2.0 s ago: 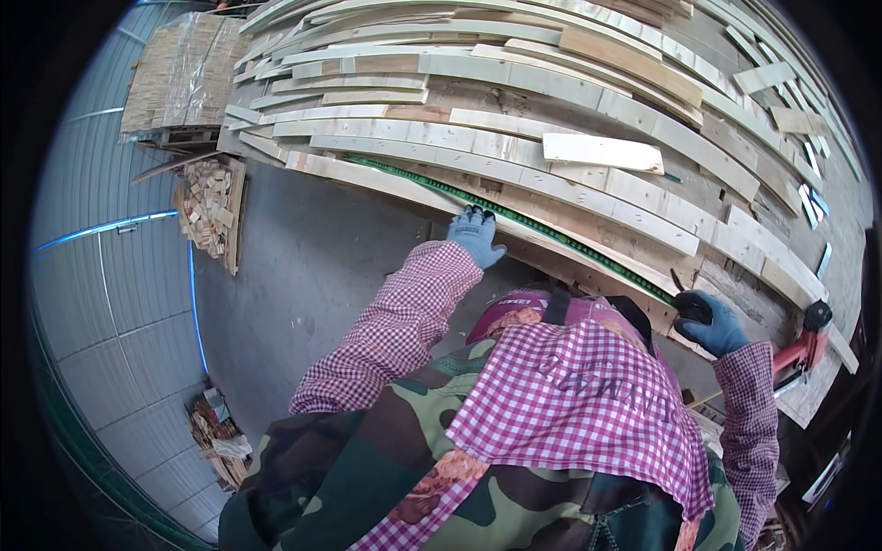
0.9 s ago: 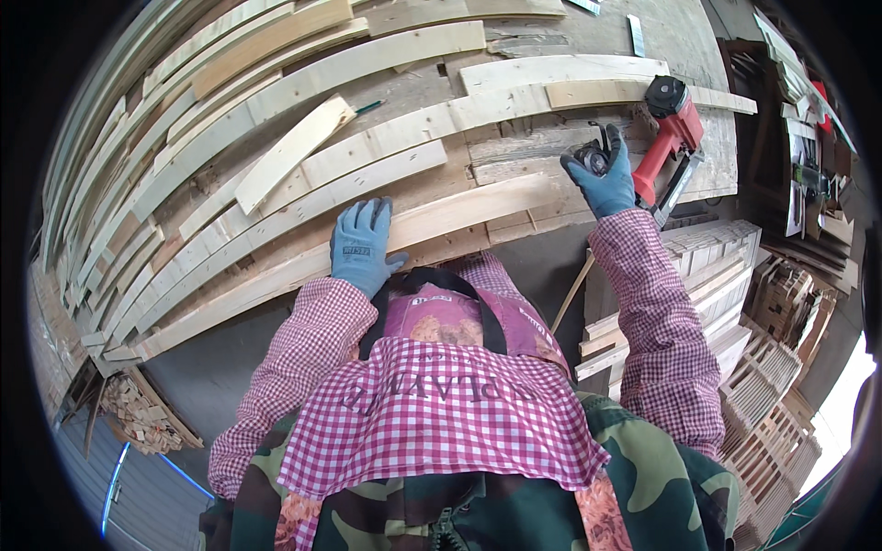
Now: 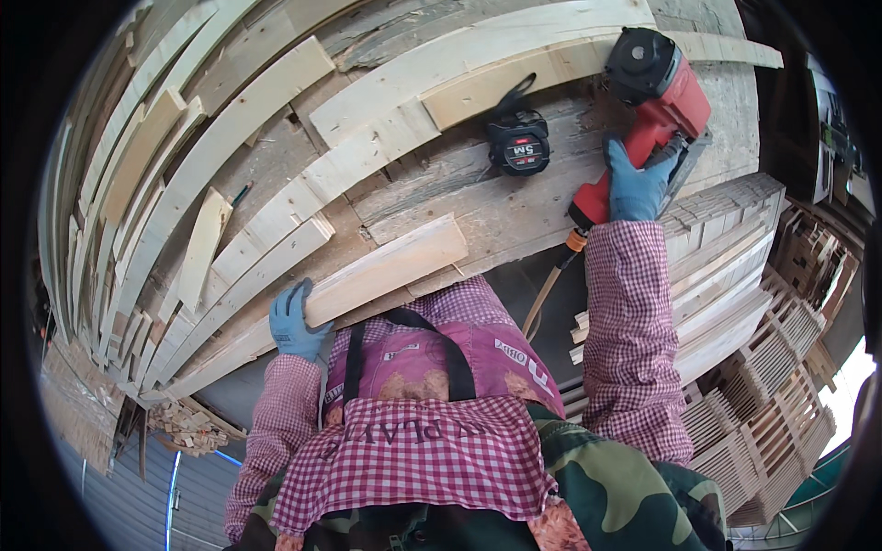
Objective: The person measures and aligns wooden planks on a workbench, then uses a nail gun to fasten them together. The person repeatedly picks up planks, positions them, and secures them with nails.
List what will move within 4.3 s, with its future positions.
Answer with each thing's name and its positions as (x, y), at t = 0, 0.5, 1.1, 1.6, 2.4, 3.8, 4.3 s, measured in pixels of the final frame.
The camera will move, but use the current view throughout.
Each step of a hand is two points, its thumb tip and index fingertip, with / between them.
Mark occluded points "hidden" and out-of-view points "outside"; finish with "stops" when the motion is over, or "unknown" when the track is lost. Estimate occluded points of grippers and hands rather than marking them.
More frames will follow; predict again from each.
black tape measure with green blade: (520, 143) (520, 143) (520, 143) (520, 143) (520, 143) (471, 389) (475, 379)
red pneumatic nail gun: (650, 121) (689, 183) (556, 277) (654, 244) (617, 57) stops
bundle of long thin wooden planks: (320, 303) (321, 295) (328, 280) (335, 278) (329, 285) (303, 276) (312, 251)
left hand: (327, 320)/(307, 281) (329, 316)/(309, 278) (332, 307)/(313, 272) (335, 309)/(313, 271) (329, 313)/(306, 271) (337, 299)/(318, 259) (323, 290)/(311, 236)
right hand: (607, 139)/(677, 138) (659, 201)/(682, 181) (519, 341)/(530, 318) (609, 295)/(623, 275) (540, 144)/(560, 84) (452, 402)/(469, 359) (454, 389)/(475, 348)

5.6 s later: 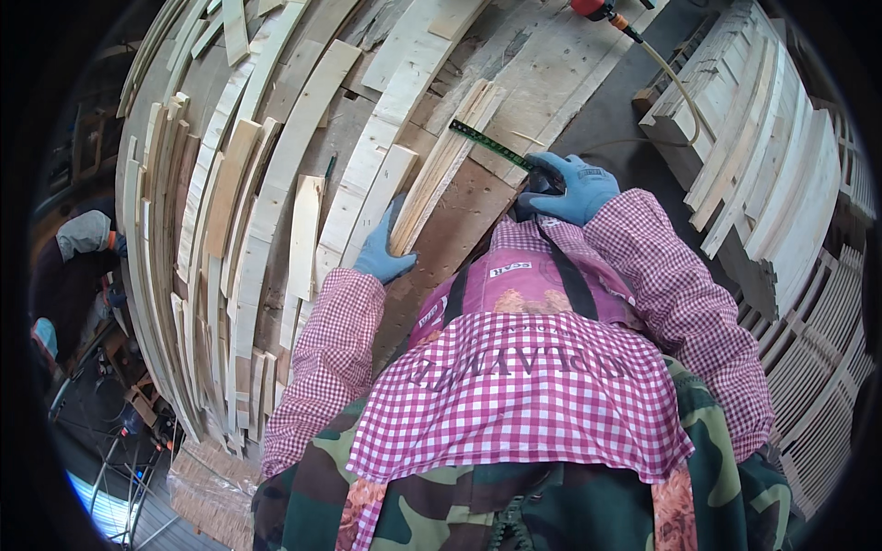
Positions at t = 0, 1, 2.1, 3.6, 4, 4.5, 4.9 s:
black tape measure with green blade: (544, 179) (552, 180) (565, 204) (559, 202) (565, 197) (567, 199) (570, 203)
left hand: (414, 256)/(397, 196) (425, 251)/(410, 192) (475, 198)/(444, 164) (491, 171)/(461, 142) stops
right hand: (527, 205)/(537, 160) (533, 200)/(546, 157) (544, 224)/(555, 180) (537, 226)/(550, 179) (542, 219)/(557, 174) (544, 221)/(560, 176) (545, 224)/(562, 179)

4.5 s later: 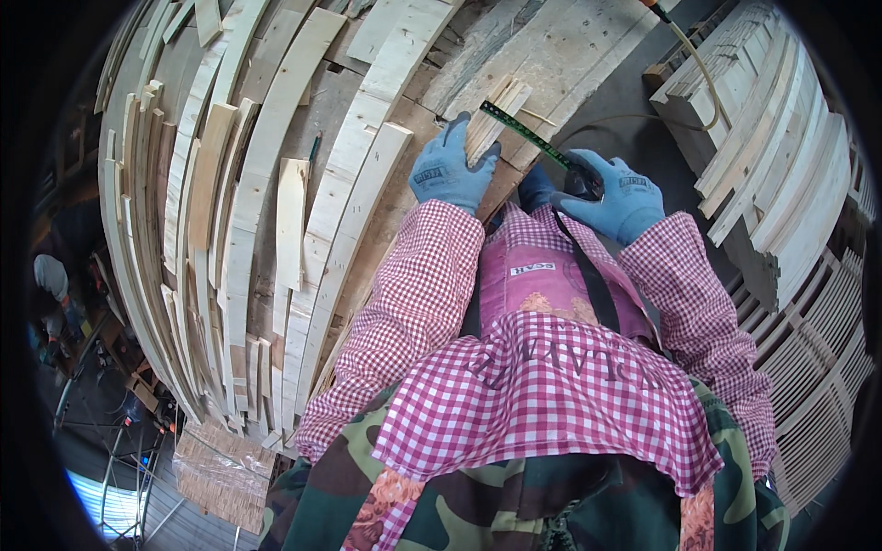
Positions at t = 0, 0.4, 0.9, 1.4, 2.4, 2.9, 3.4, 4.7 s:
black tape measure with green blade: (582, 180) (584, 185) (599, 83) (553, 10) outside stops
bundle of long thin wooden planks: (404, 227) (404, 231) (396, 252) (390, 273) (365, 318) (370, 311) (380, 353) (384, 330)
long pale wooden plank: hidden hidden hidden hidden hidden hidden (365, 345) (274, 272)
left hand: (497, 150)/(462, 116) (499, 151)/(462, 117) (504, 157)/(468, 121) (472, 213)/(414, 171) (368, 308)/(378, 322) (367, 310)/(382, 321) (386, 320)/(401, 318) (270, 340)/(281, 329)
right hand: (559, 204)/(575, 156) (560, 208)/(577, 159) (574, 100)/(597, 43) (543, 54)/outside (565, 39)/(566, 30) (555, 43)/(556, 36) (591, 31)/(583, 13) (341, 35)/(320, 24)

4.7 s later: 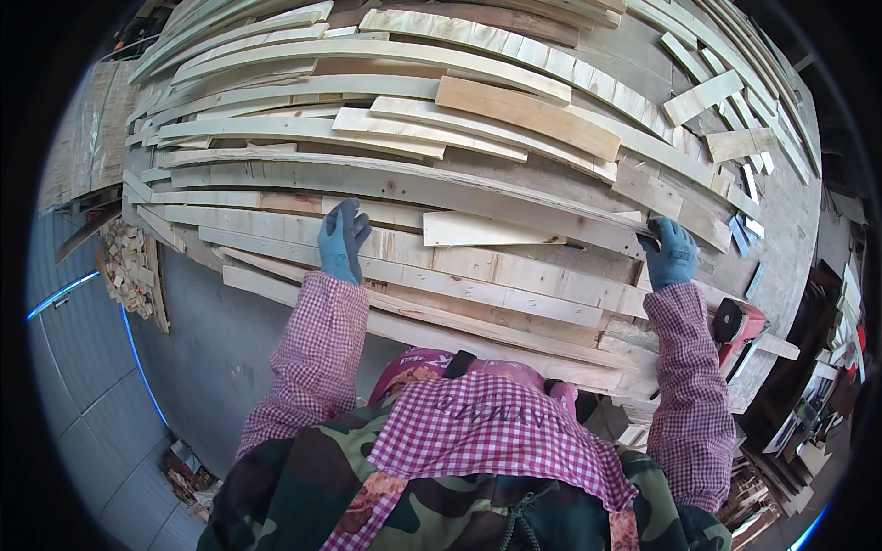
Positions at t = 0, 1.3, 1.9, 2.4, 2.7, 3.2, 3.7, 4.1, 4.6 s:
bundle of long thin wooden planks: (407, 321) (363, 292) (362, 291) (374, 291) (376, 290) (377, 291) (377, 287) (400, 296) (450, 296)
long pale wooden plank: (413, 183) (449, 165) stops
left hand: (345, 200)/(349, 200) (361, 284)/(356, 291) (364, 288)/(359, 292) (367, 279)/(358, 300) (365, 278)/(365, 301) (357, 277)/(365, 292) (360, 281)/(358, 283) (387, 308)/(348, 281) (428, 316)/(450, 282)
right hand: (642, 239)/(652, 224) (571, 381)/(575, 365) (567, 371)/(588, 323) (574, 371)/(586, 315) (572, 368)/(585, 314) (577, 346)/(594, 313) (579, 342)/(591, 318) (570, 354)/(573, 319) (653, 353)/(661, 342)

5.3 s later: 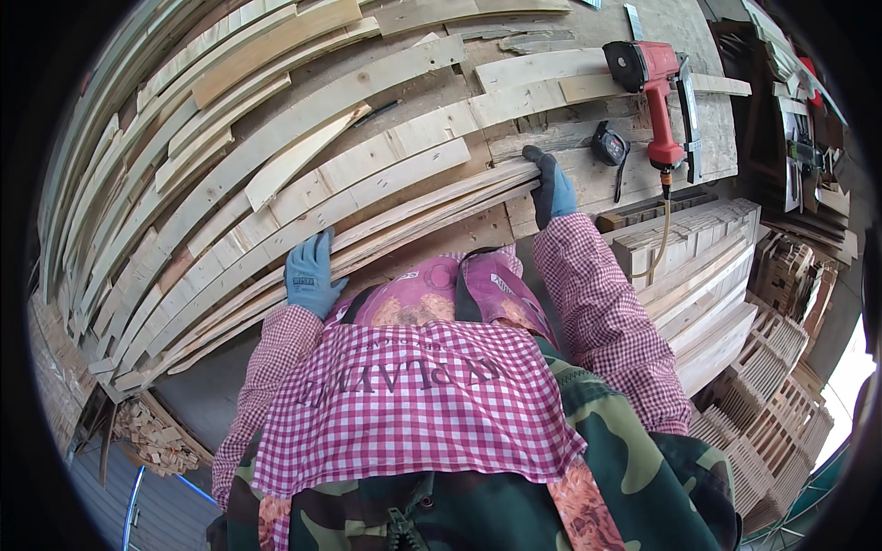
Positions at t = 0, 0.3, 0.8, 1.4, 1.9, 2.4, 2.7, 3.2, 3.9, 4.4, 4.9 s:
black tape measure with green blade: (609, 145) (609, 145) (609, 145) (609, 145) (609, 145) (601, 144) (591, 173) (560, 229) (542, 228) (518, 235) (516, 226)
bundle of long thin wooden planks: (345, 248) (346, 255) (346, 256) (346, 253) (373, 250) (370, 248) (364, 248) (358, 238) (360, 243) (356, 250) (341, 246)
left hand: (341, 280)/(328, 228) (340, 285)/(333, 242) (340, 282)/(334, 242) (350, 276)/(335, 236) (463, 230)/(455, 192) (454, 228)/(452, 192) (450, 228)/(448, 188) (464, 230)/(445, 169) (467, 224)/(468, 177) (485, 222)/(498, 203) (500, 224)/(490, 201)
right hand: (545, 155)/(525, 150) (552, 162)/(526, 161) (555, 166)/(530, 161) (524, 200)/(512, 164) (530, 198)/(521, 156) (589, 164)/(609, 123) (576, 180)/(582, 157) (564, 224)/(537, 216) (530, 241)/(519, 212) (499, 268)/(507, 215) (498, 254)/(520, 178)

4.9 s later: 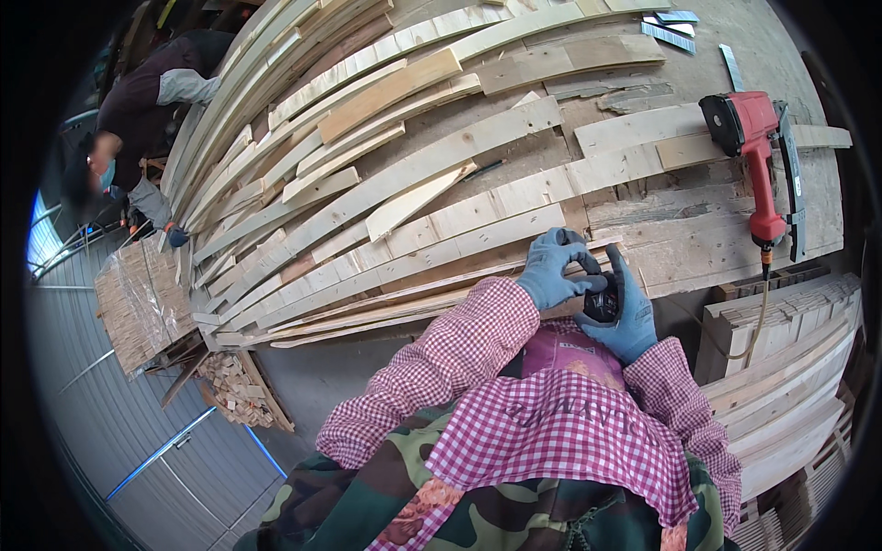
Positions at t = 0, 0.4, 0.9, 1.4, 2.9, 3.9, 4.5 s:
black tape measure with green blade: (601, 296) (601, 296) (668, 337) (677, 340) (652, 332) (687, 186) (637, 77)
bundle of long thin wooden planks: (441, 287) (440, 294) (435, 297) (473, 287) (460, 287) (474, 288) (385, 320)
left hand: (592, 290)/(586, 265) (584, 284)/(580, 260) (591, 284)/(581, 257) (572, 292)/(578, 236) (566, 282)/(577, 234) (576, 282)/(579, 239) (603, 274)/(597, 245)
right hand: (579, 321)/(613, 247) (582, 321)/(605, 248) (649, 355)/(659, 311) (665, 343)/(673, 316) (638, 341)/(633, 317) (670, 205)/(696, 150) (639, 276)/(615, 240)

